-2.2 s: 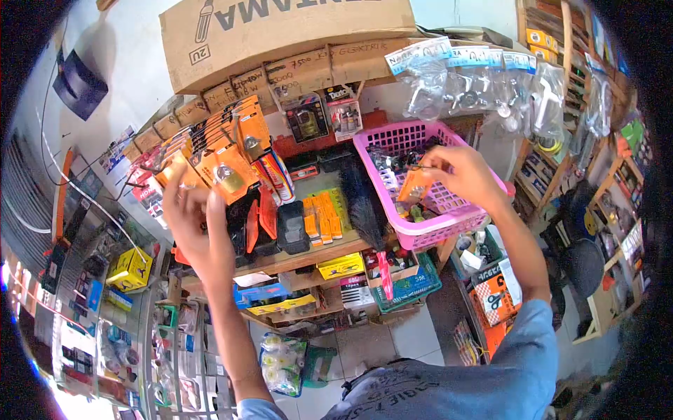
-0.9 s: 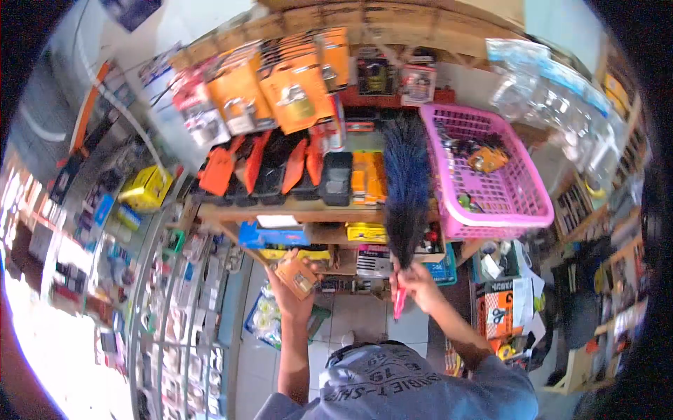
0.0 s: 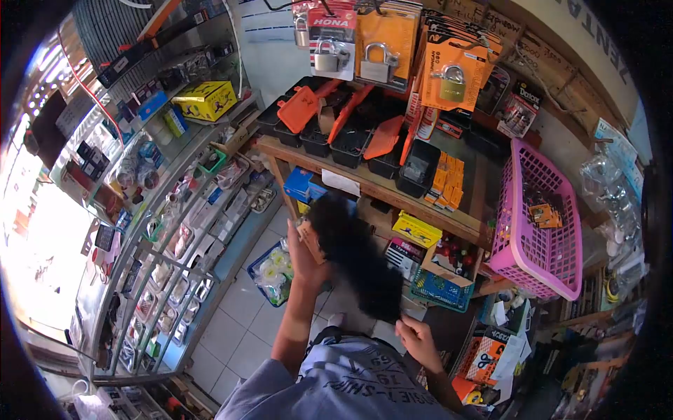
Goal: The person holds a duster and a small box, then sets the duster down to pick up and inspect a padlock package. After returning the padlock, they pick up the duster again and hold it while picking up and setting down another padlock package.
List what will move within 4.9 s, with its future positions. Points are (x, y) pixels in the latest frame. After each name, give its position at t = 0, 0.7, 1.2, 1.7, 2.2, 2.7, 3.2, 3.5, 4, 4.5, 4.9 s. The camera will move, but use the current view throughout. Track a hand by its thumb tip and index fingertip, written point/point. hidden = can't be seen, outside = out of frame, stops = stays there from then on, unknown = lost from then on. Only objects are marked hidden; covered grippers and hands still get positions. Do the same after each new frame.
black feather duster with pink handle: (357, 262) (352, 260) (353, 261) (352, 262) (358, 252) (351, 280) (355, 269) (342, 278) (337, 274) (329, 280) (335, 267)
small orange padlock package: (311, 239) (311, 246) (306, 245) (302, 244) (315, 249) (298, 234) (307, 248) hidden hidden hidden hidden
left hand: (294, 219)/(325, 205) (292, 223)/(319, 209) (291, 222)/(316, 207) (287, 223)/(316, 209) (293, 228)/(321, 217) (276, 226)/(310, 213) (286, 227)/(320, 213) (283, 228)/(317, 212) (322, 242)/(330, 217) (293, 233)/(318, 213) (316, 232)/(339, 218)
right hand: (396, 326)/(397, 335) (391, 325)/(392, 332) (393, 327)/(392, 332) (393, 326)/(392, 333) (398, 322)/(397, 333) (399, 333)/(402, 344) (395, 332)/(393, 333) (394, 335)/(394, 339) (388, 333)/(392, 344) (379, 336)/(381, 344) (380, 330)/(378, 337)

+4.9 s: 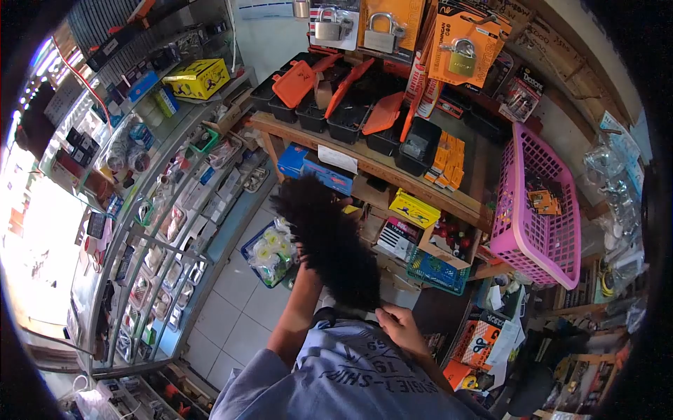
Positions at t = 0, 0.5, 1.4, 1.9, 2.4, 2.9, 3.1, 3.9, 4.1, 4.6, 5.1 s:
black feather duster with pink handle: (332, 247) (333, 249) (338, 251) (352, 246) (330, 260) (354, 236) (343, 256) (349, 242) (345, 262) (360, 259) (361, 273)
small orange padlock package: hidden hidden hidden (303, 226) (305, 227) (307, 227) (291, 207) (303, 217) (292, 205) (308, 201) (340, 224)
left hand: (313, 210)/(337, 195) (339, 215)/(349, 202) (284, 206)/(309, 187) (283, 202)/(316, 185) (301, 197)/(321, 185) (282, 206)/(312, 194) (268, 200)/(306, 185) (290, 200)/(325, 189) (265, 194)/(299, 177) (282, 192)/(314, 176) (337, 207)/(368, 197)
right hand: (379, 312)/(377, 319) (379, 314)/(382, 323) (391, 313)/(391, 319) (396, 309)/(398, 317) (391, 313)/(394, 321) (395, 307)/(400, 318) (394, 314)/(401, 324) (393, 302)/(398, 316) (390, 317)/(394, 329) (401, 320)/(406, 329) (402, 334)/(400, 334)

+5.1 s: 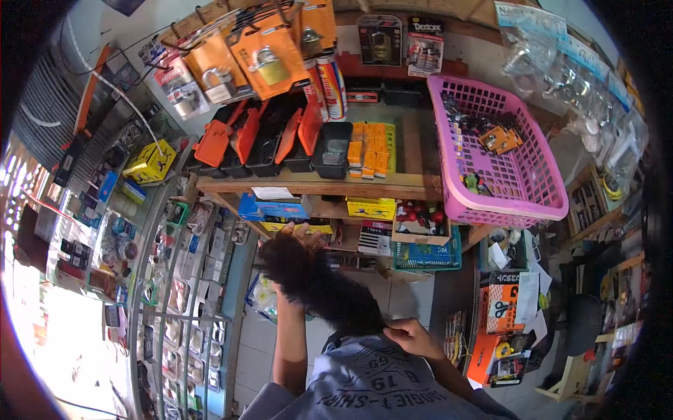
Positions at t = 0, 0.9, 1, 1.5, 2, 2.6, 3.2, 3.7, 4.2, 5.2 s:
black feather duster with pink handle: (324, 288) (379, 277) (365, 299) (375, 276) (389, 267) (410, 263) (401, 256) (392, 257) (385, 253) (400, 252)
small orange padlock package: (279, 253) (343, 273) (356, 251) hidden hidden (350, 229) (364, 238) (362, 237) (355, 243) (360, 233)
left hand: (263, 240)/(289, 221) (322, 252)/(346, 235) (330, 248)/(355, 233) (361, 236)/(370, 218) (359, 218)/(383, 202) (331, 214)/(353, 205) (341, 222)/(380, 207) (348, 225)/(375, 209) (335, 226)/(362, 208) (332, 213)/(370, 196)
right hand: (385, 333)/(386, 334) (425, 335)/(422, 336) (425, 335)/(425, 339) (427, 328)/(427, 335) (431, 331)/(434, 337) (441, 333)/(443, 345) (428, 327)/(428, 323) (424, 325)/(423, 331) (419, 320)/(419, 329) (431, 320)/(432, 333)

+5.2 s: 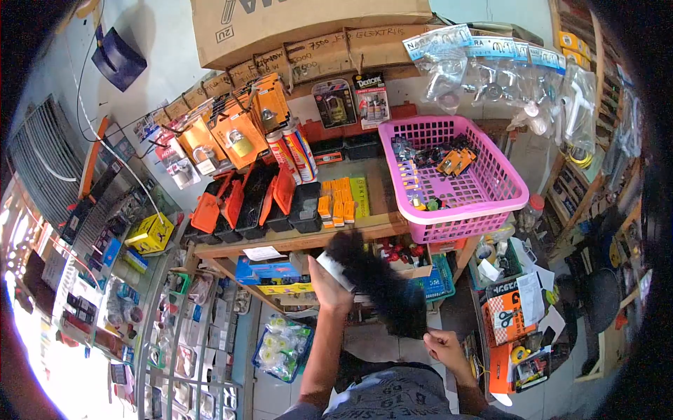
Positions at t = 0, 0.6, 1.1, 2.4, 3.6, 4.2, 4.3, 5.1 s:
black feather duster with pink handle: (379, 283) (372, 288) (373, 293) (374, 293) (357, 292) (373, 286) (360, 296) (364, 304)
small orange padlock package: (335, 270) (324, 257) (325, 249) (325, 249) hidden (327, 259) (325, 245) (320, 247)
left hand: (308, 256)/(339, 237) (301, 252)/(333, 234) (304, 249)/(336, 232) (306, 246)/(336, 232) (332, 259)/(353, 243) (307, 249)/(331, 233) (308, 249)/(333, 233) (296, 244)/(323, 228)
right hand: (423, 339)/(428, 351) (421, 340)/(429, 352) (423, 342)/(431, 352) (425, 341)/(433, 348) (406, 338)/(409, 340) (413, 342)/(412, 342) (411, 346)/(410, 346) (421, 341)/(426, 348)

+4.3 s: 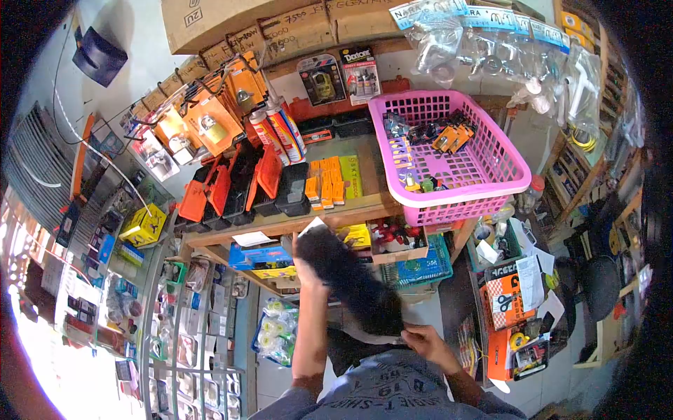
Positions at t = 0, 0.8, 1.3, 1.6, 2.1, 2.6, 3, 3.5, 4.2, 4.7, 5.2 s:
black feather duster with pink handle: (352, 281) (356, 290) (358, 268) (365, 264) (377, 272) (366, 298) (377, 275) (363, 261) (281, 272) (244, 270) (257, 287)
small orange padlock package: (313, 230) (307, 232) (320, 245) (328, 254) (331, 250) (349, 256) (325, 260) (313, 256) (243, 271) (230, 261) (218, 251)
left hand: (296, 234)/(321, 216) (282, 230)/(310, 212) (298, 230)/(325, 213) (310, 234)/(334, 220) (318, 246)/(335, 236) (322, 261)/(331, 245) (306, 253)/(323, 234) (282, 245)/(309, 230) (225, 260)/(243, 240) (220, 265)/(233, 243) (202, 257)/(218, 236)
right hand: (406, 334)/(406, 334) (416, 329)/(422, 336) (408, 325)/(408, 321) (414, 321)/(415, 323) (430, 330)/(431, 342) (430, 334)/(435, 338) (427, 331)/(429, 331) (417, 324)/(416, 319) (354, 309)/(366, 317) (315, 304)/(326, 315) (326, 319)/(338, 325)

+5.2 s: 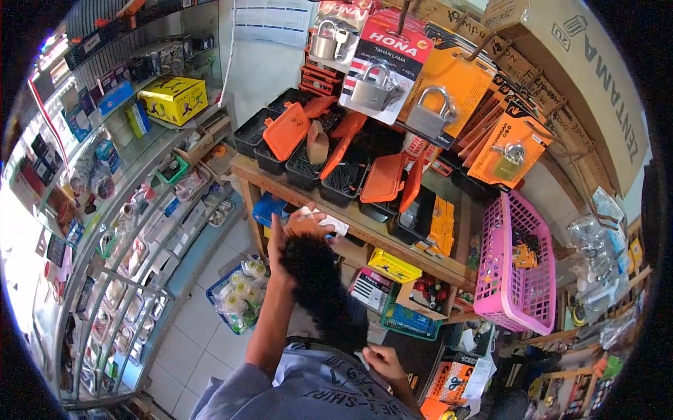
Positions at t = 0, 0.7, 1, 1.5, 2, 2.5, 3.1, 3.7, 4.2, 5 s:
black feather duster with pink handle: (321, 292) (319, 288) (322, 284) (338, 289) (373, 298) (414, 288) (485, 241) (509, 257) (509, 257) hidden
small orange padlock package: (303, 226) hidden hidden hidden hidden (337, 261) (343, 276) (436, 290) (561, 208) (558, 185)
left hand: (272, 217)/(313, 207) (277, 221)/(314, 210) (284, 220)/(321, 210) (298, 228)/(332, 221) (322, 238)/(355, 232) (314, 234)/(344, 228) (319, 247)/(345, 246) (438, 273)/(448, 268) (563, 168)/(556, 124) (528, 151)/(533, 118)
right hand: (364, 349)/(368, 358) (366, 349)/(368, 356) (369, 346)/(372, 357) (378, 354)/(377, 352) (386, 363)/(384, 369) (406, 357)/(402, 370) (453, 296)/(469, 279) (425, 318)/(424, 309) (557, 238)/(541, 227) (566, 206)/(543, 213)

